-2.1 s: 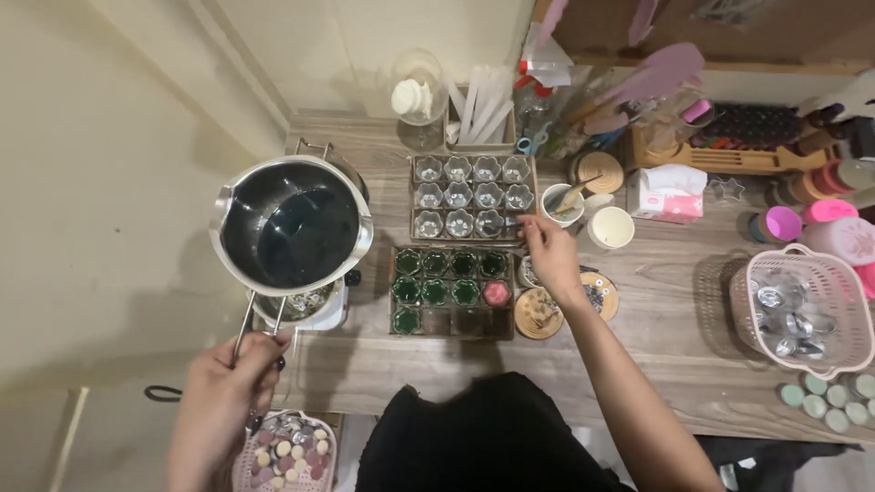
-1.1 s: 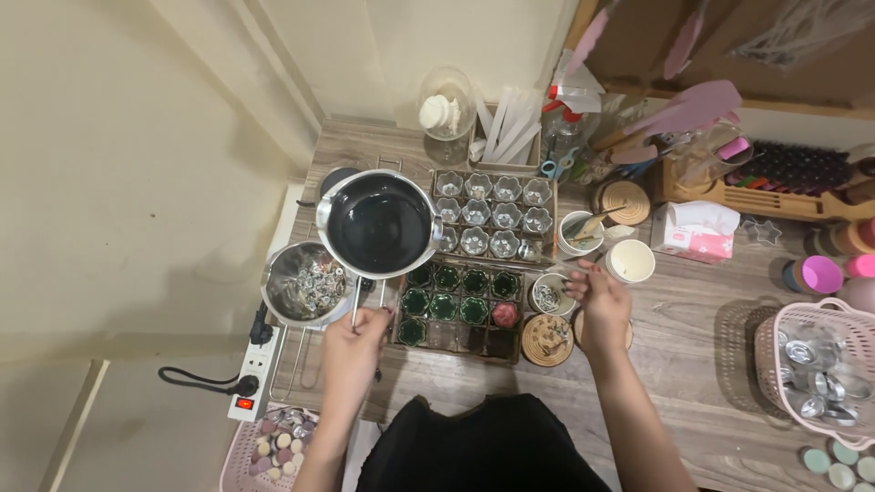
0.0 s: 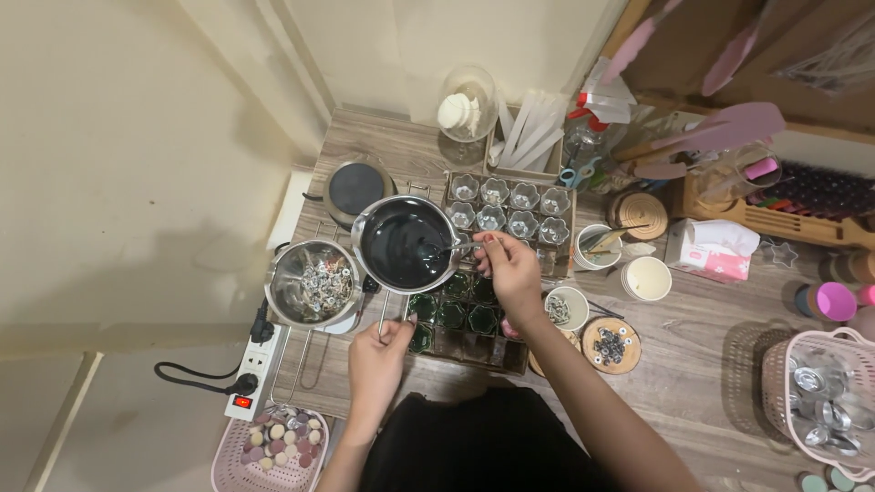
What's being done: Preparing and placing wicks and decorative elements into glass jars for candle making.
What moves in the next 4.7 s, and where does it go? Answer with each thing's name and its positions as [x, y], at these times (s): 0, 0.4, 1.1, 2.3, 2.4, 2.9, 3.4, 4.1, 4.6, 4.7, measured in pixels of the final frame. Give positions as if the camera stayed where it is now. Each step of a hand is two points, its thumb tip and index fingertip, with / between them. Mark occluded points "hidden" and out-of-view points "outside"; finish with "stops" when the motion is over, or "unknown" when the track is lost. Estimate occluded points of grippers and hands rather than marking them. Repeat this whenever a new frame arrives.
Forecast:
steel melting pot with dark wax: [406, 245] [405, 247] [400, 248] [422, 260] [429, 264] [458, 290] [452, 289] [411, 266] [411, 249] [419, 253]
long metal spoon: [465, 246] [471, 240] [491, 248] [468, 298] [470, 304] [516, 319] [505, 323] [547, 301] [554, 311] [559, 309]
left hand: [409, 324]/[410, 341] [409, 325]/[412, 346] [405, 324]/[406, 340] [420, 343]/[417, 364] [424, 347]/[423, 366] [448, 378]/[446, 401] [443, 378]/[442, 400] [416, 348]/[416, 367] [416, 329]/[417, 346] [421, 338]/[424, 356]
right hand: [489, 238]/[473, 238] [509, 237]/[494, 236] [511, 248]/[500, 242] [487, 324]/[480, 303] [486, 339]/[481, 315] [540, 355]/[534, 335] [533, 353]/[521, 335] [591, 326]/[573, 311] [602, 336]/[583, 322] [607, 336]/[588, 322]

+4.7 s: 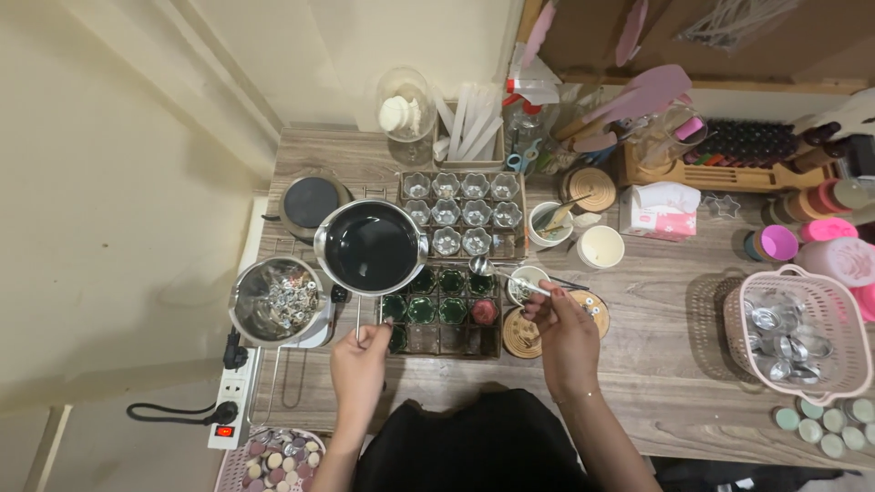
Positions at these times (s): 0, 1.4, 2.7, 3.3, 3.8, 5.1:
steel melting pot with dark wax: [370, 247] [357, 265] [351, 267] [352, 252] stops
long metal spoon: [511, 277] [533, 247] [535, 239] [529, 243] [525, 244] [515, 242]
left hand: [385, 328]/[390, 345] [373, 356]/[376, 377] [366, 363]/[372, 383] [368, 346]/[372, 367] stops
right hand: [559, 295]/[541, 285] [568, 254]/[556, 245] [549, 233]/[540, 235] [545, 239]/[534, 240] [540, 242]/[534, 240] [534, 242]/[521, 241]

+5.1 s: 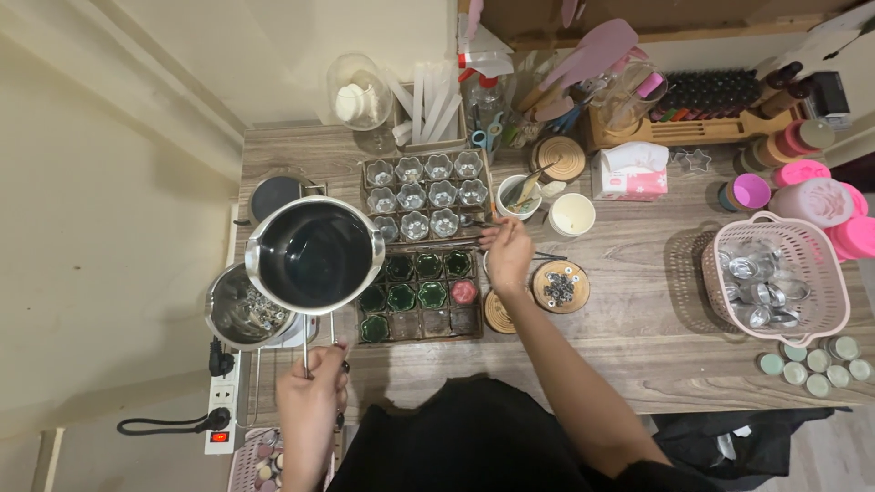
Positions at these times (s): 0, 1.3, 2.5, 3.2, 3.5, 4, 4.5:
steel melting pot with dark wax: [314, 256] [358, 257] [330, 258] [334, 254] stops
long metal spoon: [487, 224] [394, 282] [494, 227] [490, 225] [495, 228] [499, 226] [501, 217]
left hand: [339, 347]/[344, 366] [379, 345]/[382, 370] [352, 349]/[358, 366] [353, 348]/[358, 364] [354, 344]/[360, 366] stops
right hand: [505, 222]/[493, 223] [448, 313]/[430, 303] [512, 224]/[502, 223] [503, 222]/[493, 223] [514, 230]/[502, 229] [522, 218]/[508, 214] [531, 220]/[517, 215]

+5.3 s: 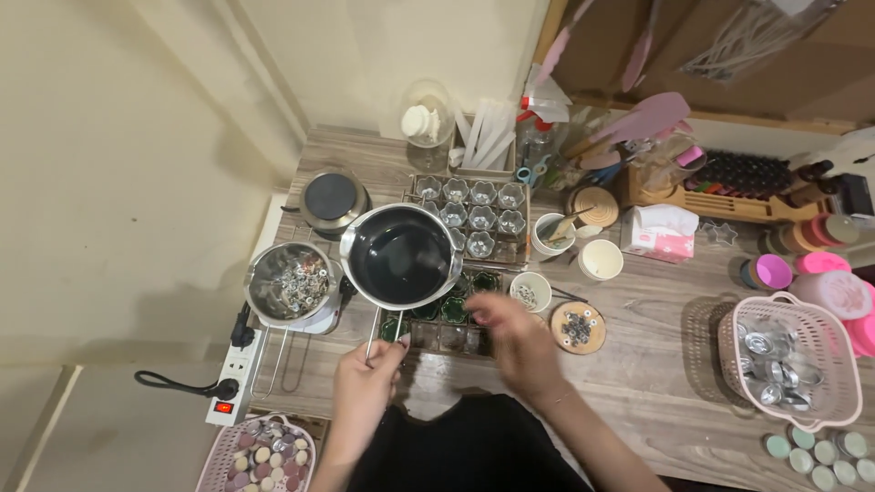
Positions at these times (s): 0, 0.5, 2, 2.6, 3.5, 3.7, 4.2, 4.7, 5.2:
steel melting pot with dark wax: [401, 257] [376, 259] [377, 266] [376, 270] [391, 288] [380, 290] [377, 288] [352, 285] [324, 286]
long metal spoon: [465, 291] [527, 264] stops
black tweezers: [567, 294] hidden [546, 293] [546, 286] [433, 284] [425, 285] [422, 282] [453, 218] [431, 234]
short wick with metal tab: hidden hidden hidden hidden [402, 296] [391, 296] [388, 296] [421, 221] [411, 239]
left hand: [400, 345]/[399, 370] [375, 349]/[380, 368] [381, 361]/[383, 375] [379, 364]/[385, 382] [393, 379]/[392, 403] [386, 379]/[387, 404] [383, 375]/[380, 403] [360, 373]/[366, 392] [340, 374]/[346, 391]
right hand: [509, 301]/[483, 296] [555, 263]/[543, 260] [553, 301]/[558, 292] [555, 290]/[556, 289] [443, 291]/[439, 277] [436, 294]/[432, 277] [434, 291]/[431, 276] [457, 224]/[456, 212] [436, 239]/[435, 230]

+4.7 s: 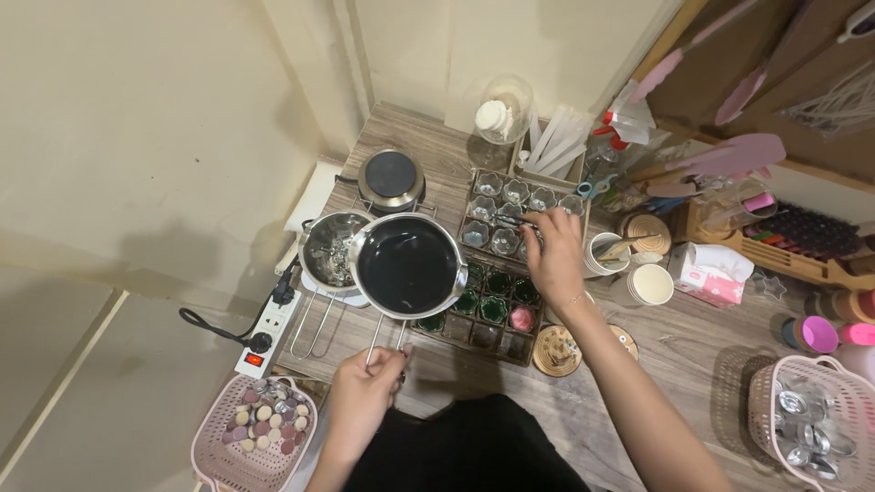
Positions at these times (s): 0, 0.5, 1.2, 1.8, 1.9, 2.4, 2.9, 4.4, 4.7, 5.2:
steel melting pot with dark wax: [407, 267] [379, 262] [386, 261] [384, 262] [383, 262] [387, 263] [386, 262] [416, 257] [448, 255] [454, 264]
black tweezers: [520, 221] [483, 232] [485, 233] [482, 231] [481, 231] [483, 232] [483, 233] [608, 283] [587, 314] [569, 308]
short wick with metal tab: [499, 219] [470, 233] [471, 235] [471, 232] [471, 233] [471, 233] [471, 234] [484, 238] hidden hidden
left hand: [401, 356]/[404, 376] [380, 353]/[384, 371] [384, 349]/[386, 372] [381, 351]/[383, 374] [382, 352]/[386, 373] [384, 351]/[387, 374] [384, 351]/[386, 372] [405, 346]/[405, 367] [429, 341]/[422, 364] [432, 351]/[432, 372]
right hand: [524, 229]/[526, 216] [489, 237]/[490, 229] [490, 237]/[490, 229] [491, 240]/[488, 228] [490, 239]/[487, 228] [489, 239]/[489, 230] [491, 239]/[491, 231] [610, 288]/[618, 286] [593, 322]/[600, 322] [572, 311]/[581, 314]

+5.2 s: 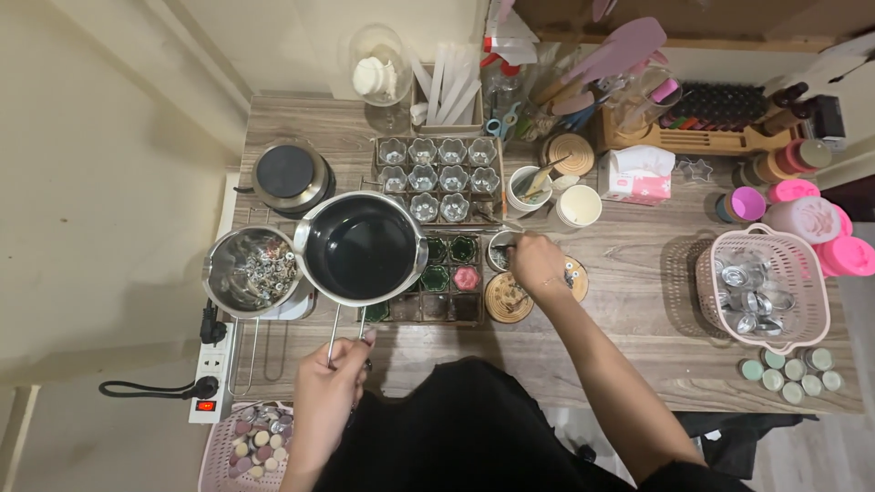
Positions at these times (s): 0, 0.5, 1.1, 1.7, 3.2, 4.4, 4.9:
steel melting pot with dark wax: [361, 249] [368, 244] [371, 249] [365, 252] [354, 246] [318, 242] [320, 243]
black tweezers: [506, 247] [532, 251] [532, 250] [534, 247] [413, 221] [432, 201] [433, 200]
short wick with metal tab: hidden hidden hidden hidden [402, 225] [422, 208] [421, 209]
left hand: [365, 343]/[371, 363] [369, 339]/[374, 360] [373, 342]/[371, 369] [369, 343]/[370, 369] [368, 334]/[371, 358] [337, 330]/[348, 348] [338, 333]/[347, 349]
right hand: [510, 249]/[519, 249] [535, 255]/[541, 253] [536, 256]/[543, 253] [537, 253]/[544, 248] [419, 226]/[422, 214] [442, 210]/[443, 203] [443, 210]/[444, 203]

